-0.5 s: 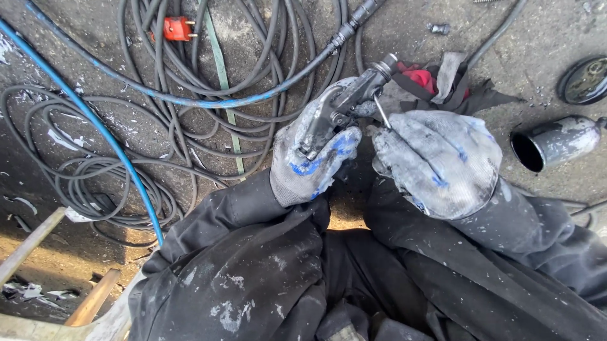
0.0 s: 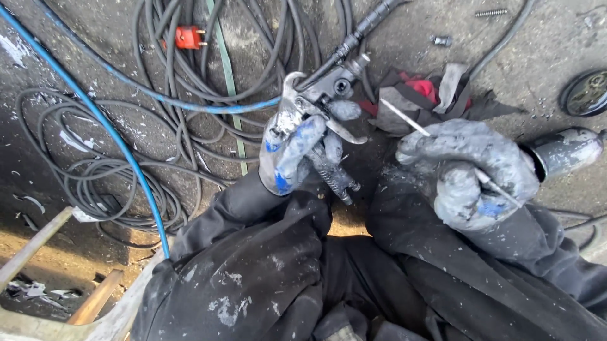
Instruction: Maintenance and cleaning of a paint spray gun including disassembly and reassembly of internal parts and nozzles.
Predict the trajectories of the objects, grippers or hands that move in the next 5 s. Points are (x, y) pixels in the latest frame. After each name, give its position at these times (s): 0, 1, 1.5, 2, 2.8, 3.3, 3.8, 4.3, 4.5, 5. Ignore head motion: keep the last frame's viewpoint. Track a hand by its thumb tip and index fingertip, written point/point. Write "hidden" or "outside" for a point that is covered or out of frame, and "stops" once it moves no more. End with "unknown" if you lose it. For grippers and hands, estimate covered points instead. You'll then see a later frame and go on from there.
metal paint spray gun body: (318, 102) (322, 105) (325, 107) (333, 110) (319, 119) (283, 87) (262, 86) (211, 38) outside outside
thin metal fluid needle: (448, 152) (404, 140) (409, 144) (377, 143) (387, 171) (411, 63) hidden hidden hidden hidden
air blow gun with blue hose: (395, 3) (395, 3) (395, 3) (395, 3) (395, 3) (395, 3) (395, 3) (500, 97) (505, 119) (400, 82)
left hand: (315, 124)/(301, 70) (331, 140)/(325, 83) (328, 135)/(325, 85) (348, 146)/(347, 91) (322, 154)/(338, 96) (283, 115)/(267, 72) (267, 100)/(265, 52) (216, 63)/(190, 7) (224, 26)/outside outside
right hand: (441, 173)/(425, 152) (384, 159)/(386, 141) (388, 167)/(388, 146) (358, 154)/(364, 138) (375, 203)/(379, 181) (420, 86)/(406, 69) (388, 11)/(402, 20) (446, 92)/(407, 57) (445, 97)/(446, 62) (378, 66)/(353, 84)

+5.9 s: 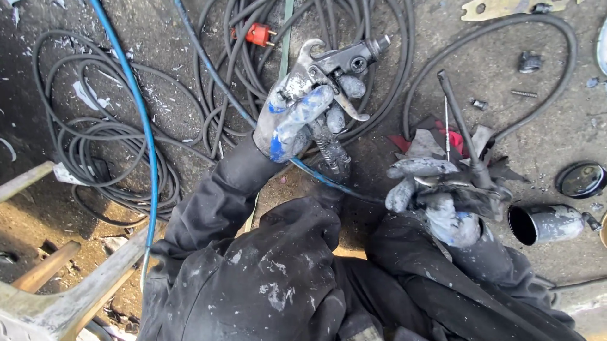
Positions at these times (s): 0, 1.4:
metal paint spray gun body: (327, 76) (349, 143)
air blow gun with blue hose: (469, 188) (439, 173)
left hand: (323, 101)/(323, 42) (338, 144)/(354, 114)
right hand: (468, 162)/(398, 169) (401, 154)/(382, 161)

